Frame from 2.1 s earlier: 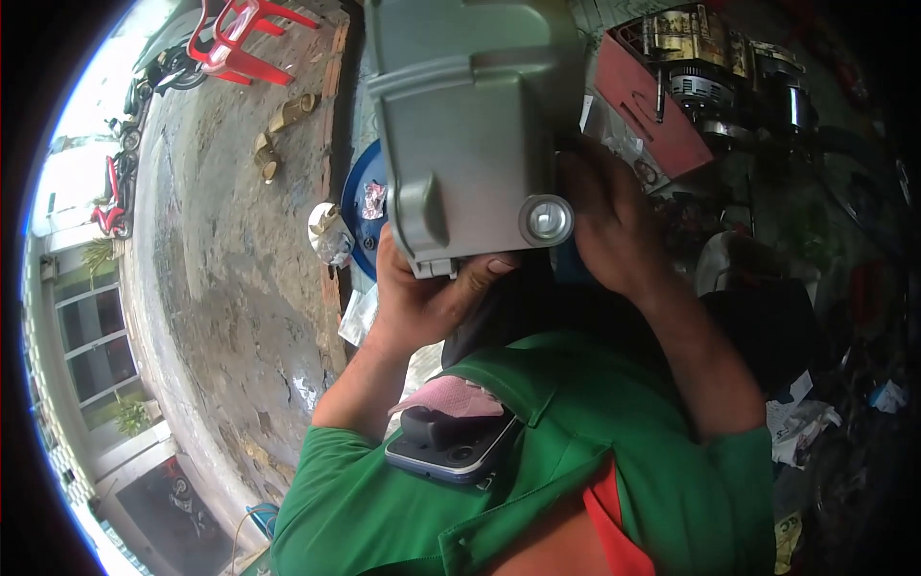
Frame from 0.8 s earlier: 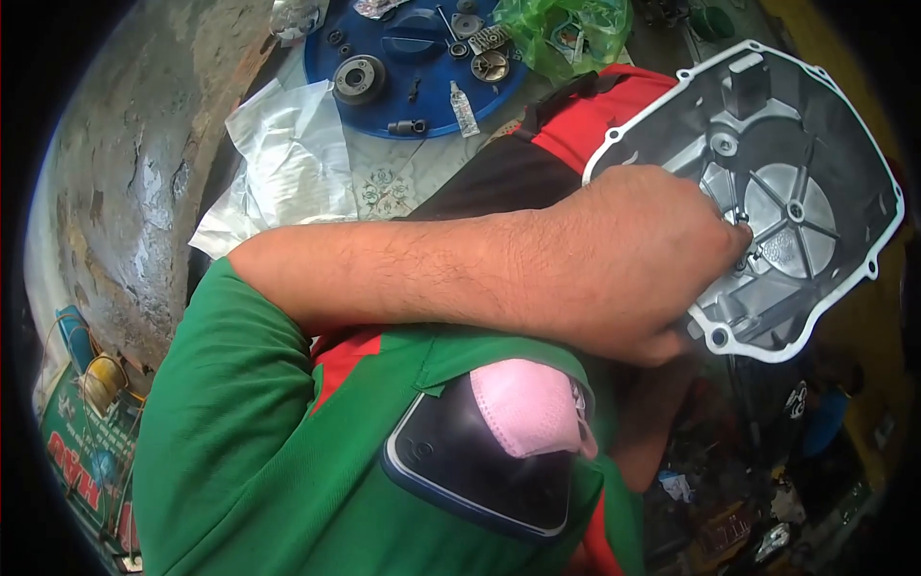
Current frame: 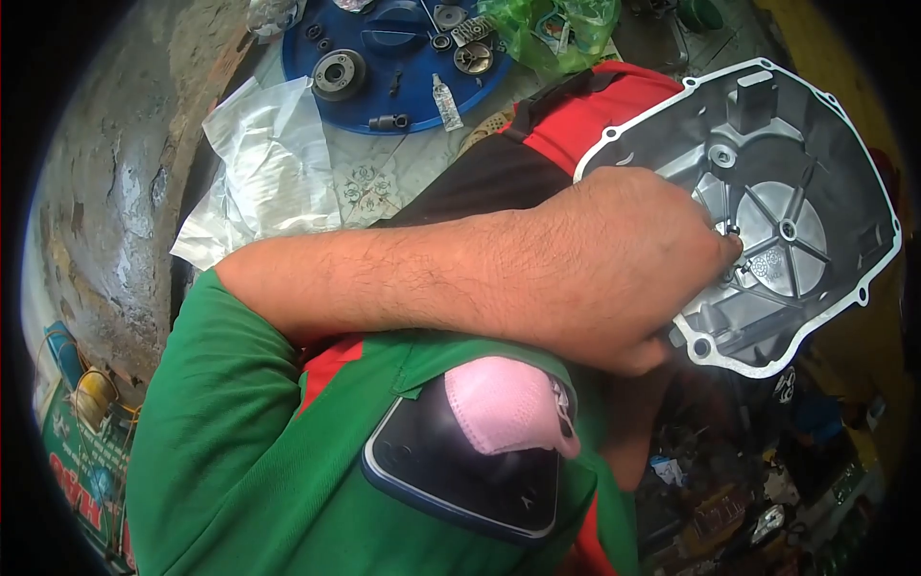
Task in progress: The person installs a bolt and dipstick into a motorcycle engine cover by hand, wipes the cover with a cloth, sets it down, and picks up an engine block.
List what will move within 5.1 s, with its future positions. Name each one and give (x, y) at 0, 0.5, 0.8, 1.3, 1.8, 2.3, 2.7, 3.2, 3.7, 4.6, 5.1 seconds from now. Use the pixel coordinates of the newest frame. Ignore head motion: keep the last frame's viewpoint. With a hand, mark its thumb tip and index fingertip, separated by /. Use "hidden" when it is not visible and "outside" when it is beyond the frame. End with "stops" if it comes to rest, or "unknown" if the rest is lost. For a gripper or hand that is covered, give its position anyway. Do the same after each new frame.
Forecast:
silver engine cover: (748, 216) (751, 217) (751, 217) (753, 220) (753, 214) (760, 196) (733, 115) (724, 45) (745, 378) (784, 391) (850, 276)
left hand: (656, 315)/(689, 260) (651, 313)/(684, 249) (645, 315)/(676, 259) (660, 316)/(681, 258) (663, 321)/(670, 277) (695, 336)/(732, 255) (653, 0)/(666, 16) outside (674, 426)/(718, 413) (707, 430)/(767, 402) (812, 278)/(791, 92)
right hand: (674, 264)/(717, 244) (673, 254)/(718, 234) (672, 252)/(714, 230) (666, 265)/(698, 237) (665, 269)/(687, 239) (708, 277)/(709, 240) (625, 301)/(633, 295) (714, 319)/(713, 299) (732, 421)/(751, 378) (782, 429)/(803, 402) (876, 367)/(877, 273)

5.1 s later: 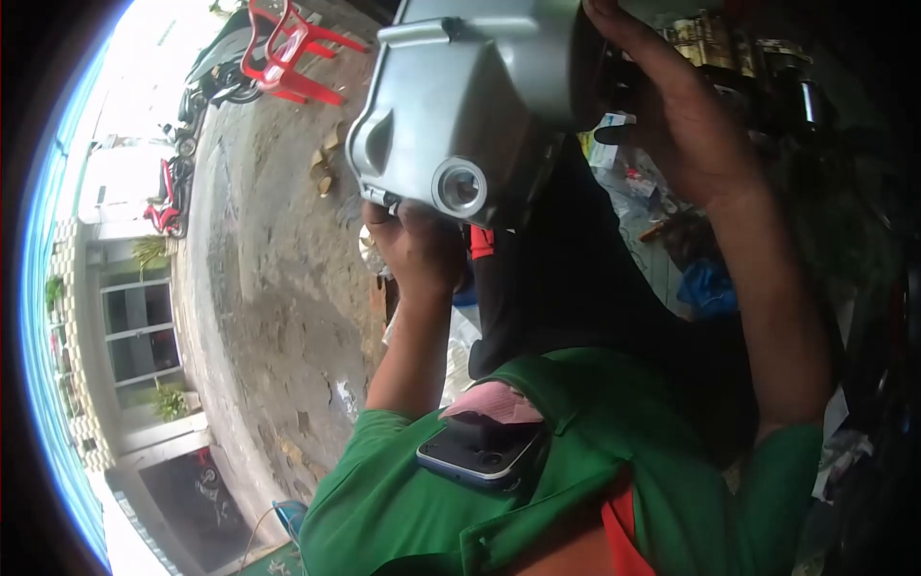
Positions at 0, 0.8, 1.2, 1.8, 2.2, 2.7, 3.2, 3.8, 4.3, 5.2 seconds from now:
silver engine cover: (475, 104) (505, 128) (462, 132) (463, 153) (487, 122) (466, 122) (450, 126) (454, 128) (465, 122) (474, 124)
long screwdriver with yellow handle: hidden (767, 227) (767, 227) (673, 217) (737, 208) (711, 169) (713, 181) (703, 168) (714, 176) (713, 185)
left hand: (404, 203)/(399, 146) (454, 249)/(401, 188) (448, 255)/(425, 202) (475, 276)/(479, 269) (489, 237)/(480, 198) (444, 230)/(442, 183) (394, 230)/(403, 180) (408, 230)/(411, 178) (414, 230)/(424, 176) (433, 233)/(434, 180)
right hand: outside (645, 70)/(575, 72) (718, 217)/(720, 220) (652, 248)/(664, 241) (733, 232)/(746, 225) (789, 232)/(792, 192) (765, 227)/(756, 195) (757, 217)/(747, 190) (758, 218)/(749, 193) (745, 229)/(747, 195)

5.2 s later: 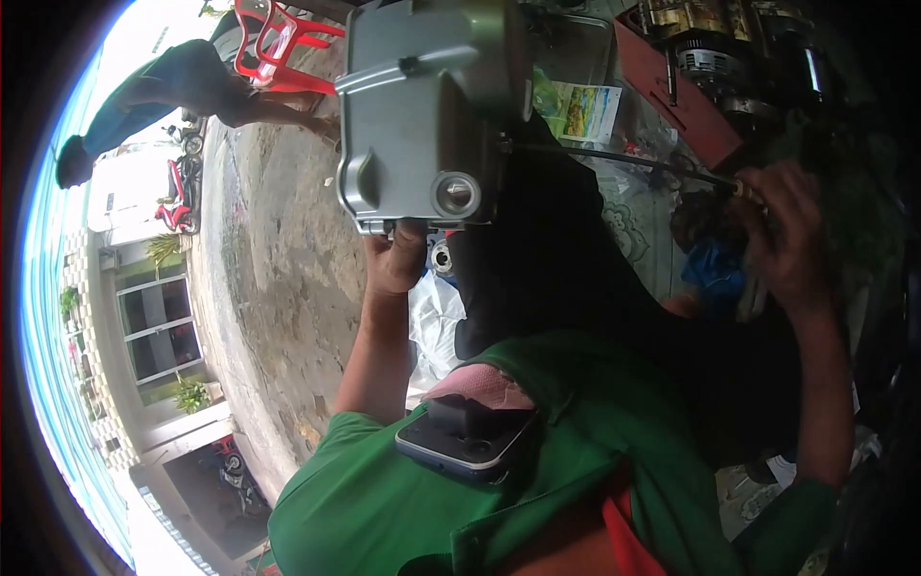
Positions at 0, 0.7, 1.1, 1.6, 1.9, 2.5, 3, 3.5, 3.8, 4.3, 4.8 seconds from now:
silver engine cover: (429, 115) (430, 118) (433, 120) (431, 123) (440, 122) (426, 120) (426, 128) (410, 124) (416, 118) (428, 118) (429, 119)
long screwdriver with yellow handle: (655, 164) (647, 177) (653, 176) (638, 180) (644, 169) (631, 171) (642, 173) (630, 166) (635, 174) (649, 177) (644, 178)
left hand: (393, 230)/(396, 175) (404, 234)/(401, 180) (407, 233)/(412, 187) (410, 234)/(415, 195) (409, 237)/(412, 188) (400, 229)/(405, 185) (410, 236)/(415, 187) (397, 227)/(414, 170) (408, 229)/(399, 156) (415, 228)/(422, 171) (414, 230)/(412, 161)
right hand: (736, 209)/(738, 170) (740, 212)/(735, 203) (761, 196)/(736, 190) (735, 216)/(737, 180) (728, 201)/(724, 169) (723, 207)/(719, 165) (736, 208)/(733, 181) (718, 215)/(724, 200) (702, 216)/(706, 199) (732, 230)/(724, 207) (729, 220)/(730, 214)

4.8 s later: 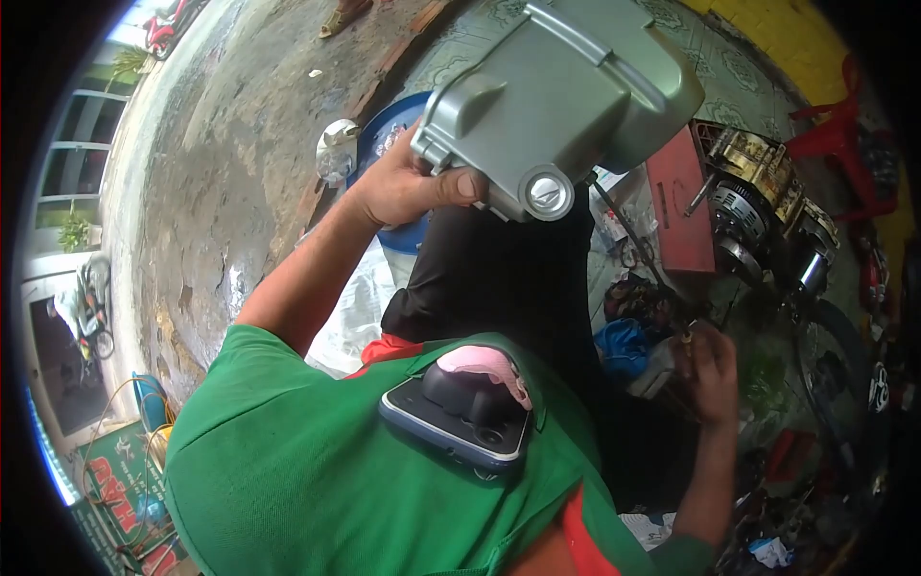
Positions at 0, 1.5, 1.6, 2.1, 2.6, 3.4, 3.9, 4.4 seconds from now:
silver engine cover: (555, 104) (554, 112) (566, 116) (563, 124) (556, 127) (563, 123) (616, 149) (642, 227)
long screwdriver with yellow handle: (651, 265) (651, 277) (649, 284) (641, 284) (640, 282) hidden hidden hidden
left hand: (469, 195)/(490, 120) (487, 193)/(519, 130) (488, 197)/(524, 119) (478, 191)/(509, 142) (467, 191)/(501, 131) (486, 204)/(509, 115) (533, 238)/(544, 186) (540, 333)/(544, 310)
right hand: (699, 337)/(698, 331) (692, 343)/(687, 335) (677, 348)/(660, 363) (672, 350)/(654, 362) (666, 355)/(660, 355) (666, 326)/(671, 323) (657, 302)/(668, 292) (626, 286)/(630, 254)

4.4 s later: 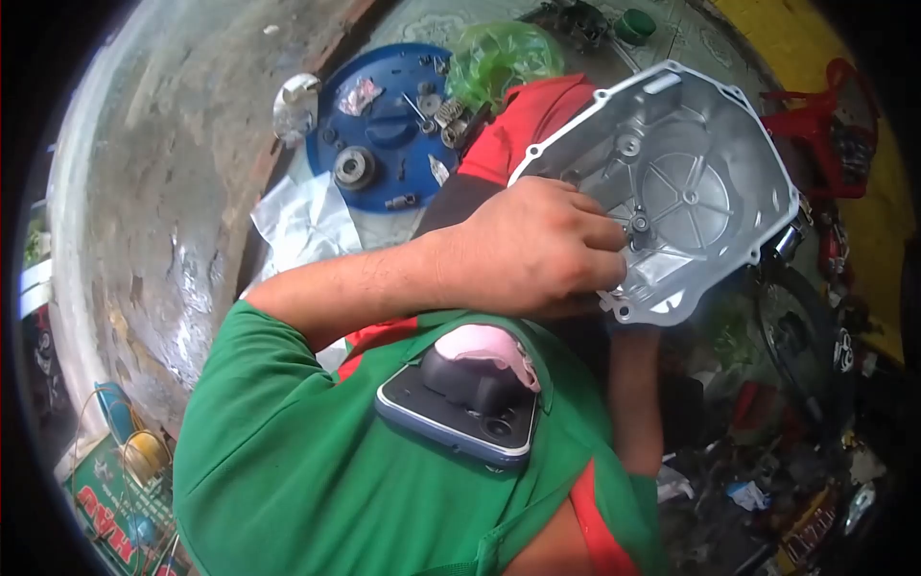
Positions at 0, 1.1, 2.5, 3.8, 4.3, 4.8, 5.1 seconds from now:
silver engine cover: (665, 194) (739, 286) (769, 389) (735, 383) (647, 302) (610, 283) (596, 237)
motorcycle engine block: (750, 186) (750, 186) (761, 207) (756, 189) (749, 202) (746, 195) (756, 170)
left hand: (584, 296)/(595, 273) (688, 390)/(706, 306) (773, 240)/(814, 208) (784, 186)/(785, 163) (786, 187)/(793, 168) (779, 176)/(783, 158) (772, 184)/(781, 161)
right hand: (635, 247)/(633, 216) (759, 325)/(754, 276) (767, 444)/(782, 418) (734, 425)/(735, 427) (701, 289)/(680, 276) (648, 260)/(628, 257) (626, 187)/(606, 180)

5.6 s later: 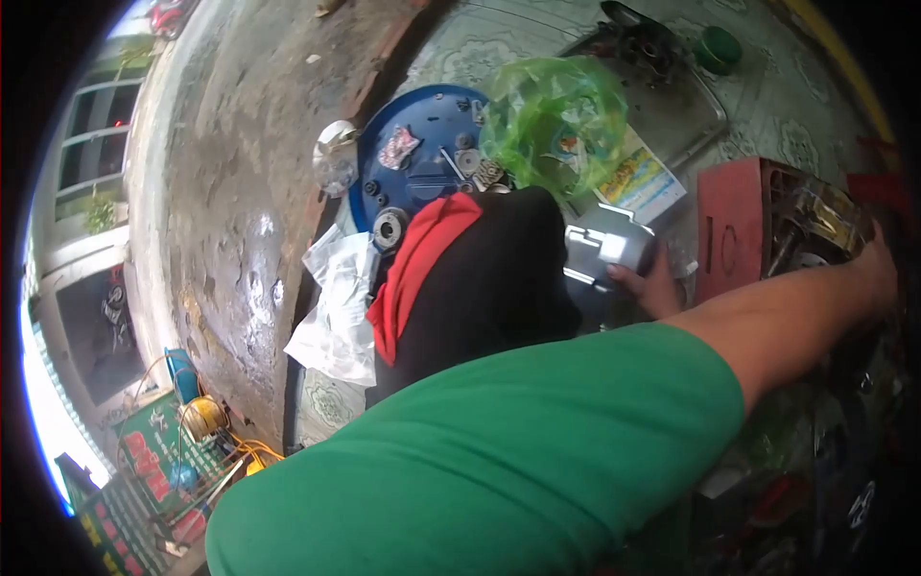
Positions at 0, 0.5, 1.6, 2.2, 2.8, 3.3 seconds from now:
silver engine cover: (607, 248) hidden (635, 287) stops
motorcycle engine block: (835, 259) (840, 307) (823, 327) (813, 334) (786, 350) (823, 338)
left hand: (871, 323)/(887, 294) (855, 334)/(874, 299) (842, 233)/(807, 189) (820, 226)/(799, 206) (826, 283)/(775, 268) (870, 271)/(825, 294)
right hand: (612, 268)/(642, 233) (623, 260)/(679, 241) (852, 413)/(845, 375) (852, 422)/(853, 403) (833, 433)/(827, 407) (854, 413)/(837, 389)

